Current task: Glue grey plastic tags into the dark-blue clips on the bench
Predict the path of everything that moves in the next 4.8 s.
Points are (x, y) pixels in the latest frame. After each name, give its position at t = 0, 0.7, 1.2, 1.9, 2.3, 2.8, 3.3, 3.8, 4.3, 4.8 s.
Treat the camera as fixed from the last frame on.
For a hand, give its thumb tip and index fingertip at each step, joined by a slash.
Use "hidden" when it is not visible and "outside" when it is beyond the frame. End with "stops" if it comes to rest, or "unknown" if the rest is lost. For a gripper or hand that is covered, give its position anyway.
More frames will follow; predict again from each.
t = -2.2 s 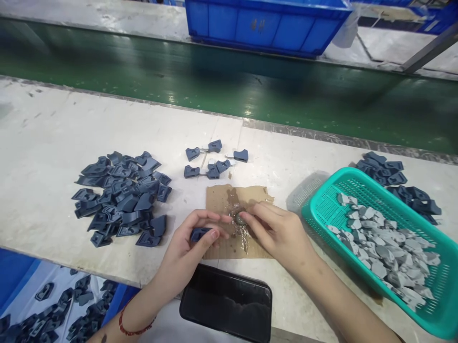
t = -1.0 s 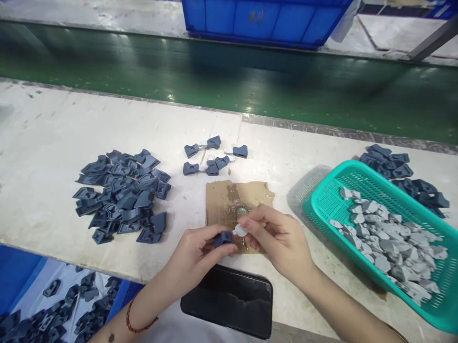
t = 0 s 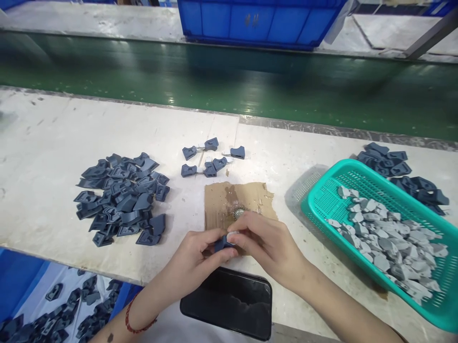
dark-blue plastic clip: (223, 243) (243, 263) (193, 178) (200, 158) stops
grey plastic tag: (231, 237) (241, 243) (202, 167) stops
dark-blue plastic clip: hidden hidden hidden (161, 187) (155, 192) (193, 209) (223, 239) (220, 230) (224, 235) (227, 236)
grey plastic tag: hidden hidden hidden hidden (310, 205) (259, 213) (243, 217) (248, 215) (242, 231) (240, 234)
left hand: (235, 246)/(230, 257) (267, 259)/(249, 272) (209, 183)/(205, 172) (162, 193)/(164, 176) (160, 191)/(160, 185) (194, 213)/(191, 205) (228, 240)/(225, 229) (225, 232)/(228, 221) (231, 238)/(231, 229) (236, 240)/(235, 230)
right hand: (231, 233)/(230, 238) (236, 255)/(233, 239) (321, 192)/(315, 193) (330, 211)/(323, 212) (318, 199)/(302, 197) (258, 207)/(253, 208) (247, 216)/(239, 215) (252, 211)/(246, 212) (244, 226)/(242, 226) (239, 230)/(235, 232)

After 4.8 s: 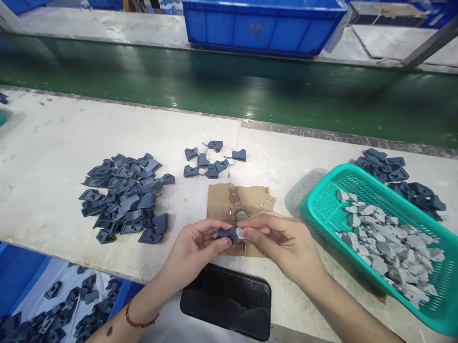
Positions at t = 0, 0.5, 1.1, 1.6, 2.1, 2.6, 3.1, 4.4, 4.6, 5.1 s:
dark-blue plastic clip: (228, 235) (227, 242) (248, 268) (248, 265) (246, 289) (242, 267) (196, 173) (193, 181) stops
grey plastic tag: (240, 233) (241, 233) (257, 248) (250, 243) (251, 260) (248, 251) (195, 163) (205, 181) stops
dark-blue plastic clip: hidden hidden hidden hidden hidden hidden hidden (210, 215) (213, 222) (218, 226)
grey plastic tag: hidden hidden hidden hidden hidden hidden hidden hidden (333, 191) (276, 212)
left hand: (237, 240)/(235, 231) (239, 241)/(238, 233) (256, 249)/(265, 261) (260, 256)/(267, 268) (253, 266)/(258, 332) (264, 268)/(265, 275) (207, 183)/(199, 162) (212, 220)/(214, 208) (220, 230)/(218, 214) (222, 233)/(228, 217)
right hand: (240, 229)/(235, 232) (244, 234)/(231, 227) (244, 256)/(246, 238) (245, 250)/(237, 218) (234, 314)/(233, 235) (241, 266)/(236, 238) (329, 192)/(323, 189) (336, 208)/(327, 205) (329, 195)/(330, 189) (277, 211)/(267, 206)

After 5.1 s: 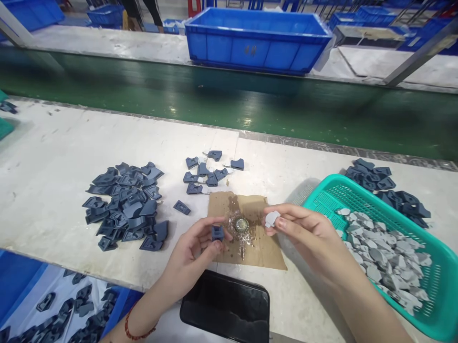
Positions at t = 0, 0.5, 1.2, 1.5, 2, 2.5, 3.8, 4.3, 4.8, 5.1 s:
dark-blue plastic clip: (218, 232) (225, 238) (217, 241) (219, 237) (220, 238) (221, 240) (202, 183) stops
grey plastic tag: (272, 219) (250, 222) (242, 225) (252, 223) (239, 234) (236, 238) hidden hidden hidden hidden
dark-blue plastic clip: (182, 208) (182, 208) (182, 208) (182, 208) (182, 208) (182, 208) (182, 208) (189, 217) (223, 242) (225, 243)
grey plastic tag: hidden hidden hidden hidden hidden hidden hidden (323, 202) (272, 219) (252, 221)
left hand: (222, 239)/(227, 224) (228, 247)/(231, 230) (228, 248)/(220, 235) (225, 244)/(219, 237) (227, 241)/(222, 228) (227, 245)/(228, 235) (199, 207)/(200, 187) (192, 220)/(195, 216) (225, 241)/(227, 232) (228, 247)/(229, 234)
right hand: (273, 218)/(264, 214) (251, 222)/(256, 232) (244, 222)/(252, 237) (251, 214)/(252, 223) (239, 234)/(243, 237) (234, 239)/(239, 245) (319, 226)/(314, 220) (318, 207)/(318, 202) (273, 217)/(269, 212) (253, 222)/(251, 221)

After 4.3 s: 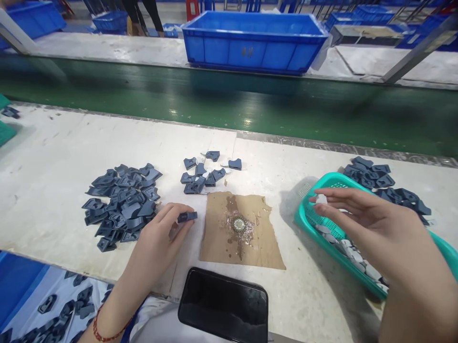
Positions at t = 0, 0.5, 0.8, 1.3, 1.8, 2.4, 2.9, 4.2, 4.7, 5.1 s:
dark-blue plastic clip: (187, 217) (220, 241) (222, 242) (221, 243) (221, 236) (222, 241) (223, 241) (223, 244) (222, 255) (227, 262)
grey plastic tag: (320, 200) (268, 218) (249, 220) (239, 222) (244, 220) (252, 218) (254, 222) (231, 238) (229, 239) (233, 245)
left hand: (190, 220)/(192, 216) (222, 240)/(224, 231) (225, 246)/(227, 233) (228, 248)/(217, 245) (227, 243)/(230, 229) (229, 246)/(230, 235) (230, 248)/(232, 239) (232, 249)/(233, 244) (232, 250)/(233, 261) (237, 259)/(233, 275)
right hand: (314, 205)/(316, 200) (269, 216)/(265, 211) (250, 221)/(248, 220) (244, 220)/(245, 227) (248, 218)/(249, 227) (252, 209)/(257, 221) (256, 212)/(263, 224) (232, 234)/(237, 249) (221, 264)/(218, 222) (229, 259)/(226, 240)

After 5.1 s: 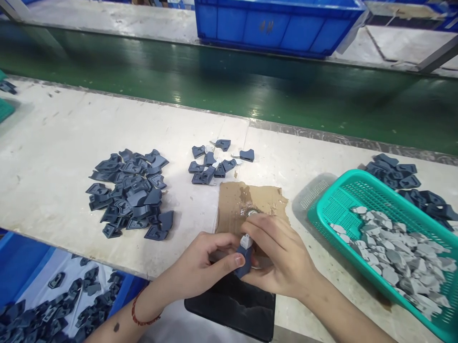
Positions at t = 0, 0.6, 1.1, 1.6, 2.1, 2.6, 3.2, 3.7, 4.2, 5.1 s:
dark-blue plastic clip: (243, 260) (222, 229) (204, 151) stops
grey plastic tag: (246, 241) (230, 220) (213, 148) stops
dark-blue plastic clip: hidden hidden hidden (158, 190) (161, 188) (168, 182) (214, 218) (216, 223) (222, 229) (226, 236)
grey plastic tag: hidden hidden hidden (348, 196) (272, 207) (273, 210) (260, 213) (248, 221) stops
stained brown cardboard sheet: (253, 218) (253, 218) (253, 218) (253, 218) (254, 221) (240, 225) stops
left hand: (250, 256)/(242, 270) (232, 230)/(231, 223) (209, 187)/(195, 151) (166, 186)/(164, 174) (161, 192)/(167, 177) (173, 182)/(178, 174) (220, 226)/(225, 215) (221, 228)/(228, 222) (225, 233)/(232, 230) (230, 238)/(234, 236)
right hand: (240, 254)/(238, 235) (305, 216)/(298, 217) (334, 221)/(330, 226) (348, 199)/(339, 194) (274, 210)/(265, 206) (275, 207)/(267, 205) (262, 212)/(257, 212) (253, 225)/(246, 223) (252, 225)/(244, 222) (253, 223)/(250, 221)

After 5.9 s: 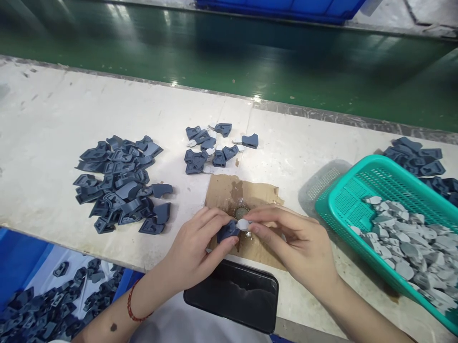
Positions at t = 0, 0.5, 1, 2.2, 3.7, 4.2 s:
dark-blue plastic clip: (228, 232) (226, 234) (230, 239) (239, 263) (240, 253) (239, 261)
grey plastic tag: (243, 225) (240, 229) (237, 227) (246, 249) (248, 237) (242, 244)
left hand: (234, 236)/(237, 229) (234, 238)/(239, 233) (234, 239)/(233, 250) (252, 276)/(250, 271) (248, 264)/(242, 253) (262, 275)/(231, 266)
right hand: (249, 223)/(245, 224) (246, 229)/(242, 233) (239, 253)/(232, 212) (232, 261)/(229, 228) (229, 252)/(232, 215) (232, 255)/(231, 229)

